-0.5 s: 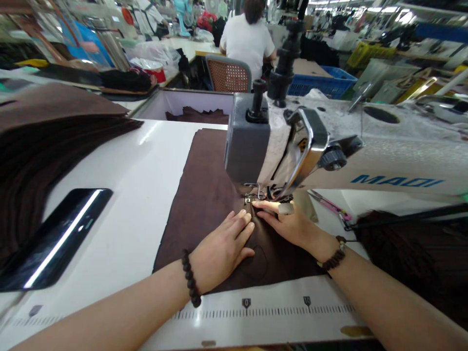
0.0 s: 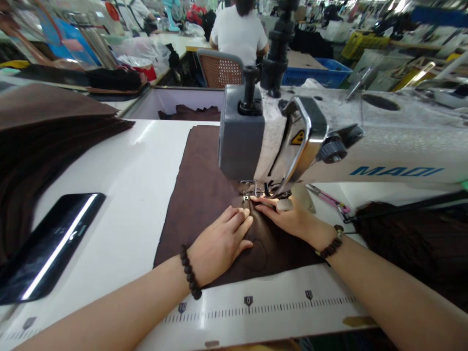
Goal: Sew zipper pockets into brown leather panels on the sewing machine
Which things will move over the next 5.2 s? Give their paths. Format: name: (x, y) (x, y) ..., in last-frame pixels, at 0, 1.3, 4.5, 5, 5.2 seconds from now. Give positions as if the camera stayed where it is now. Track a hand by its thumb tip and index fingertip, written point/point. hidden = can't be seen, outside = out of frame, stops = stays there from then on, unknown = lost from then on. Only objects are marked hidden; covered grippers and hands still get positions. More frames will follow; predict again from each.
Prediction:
brown leather panel with zipper pocket: (230, 198) (226, 184) (331, 202) (334, 205) (335, 206)
left hand: (253, 241)/(254, 220) (250, 223)/(249, 208) (232, 206)/(245, 202) (251, 224)/(252, 205) (247, 221)/(251, 215)
right hand: (259, 205)/(252, 201) (263, 196)/(258, 200) (282, 281)/(273, 257) (253, 261)/(251, 225) (252, 261)/(250, 228)

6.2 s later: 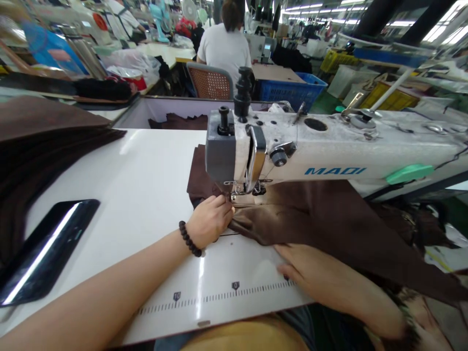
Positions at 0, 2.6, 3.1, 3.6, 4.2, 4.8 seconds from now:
brown leather panel with zipper pocket: (311, 214) (290, 210) (293, 212) (302, 200) (293, 208) (295, 209)
left hand: (233, 214)/(231, 215) (239, 225)/(233, 204) stops

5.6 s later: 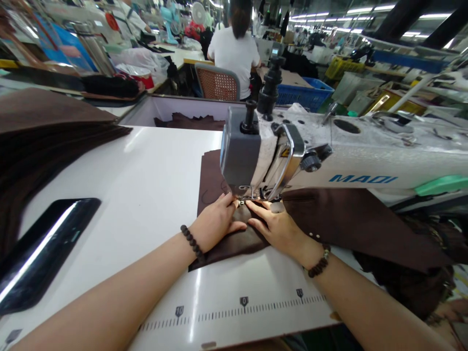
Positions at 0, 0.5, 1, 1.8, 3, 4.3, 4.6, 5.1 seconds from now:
brown leather panel with zipper pocket: (311, 217) (312, 217) (310, 295) (263, 279) (272, 321) (275, 310) (274, 311) (274, 321)
pink thread snips: hidden hidden hidden hidden hidden hidden (309, 290) (293, 296)
right hand: (252, 219)/(247, 203) (251, 216)/(249, 202) (275, 272)/(270, 262) (255, 238)/(249, 217) (348, 306)/(331, 293) unknown

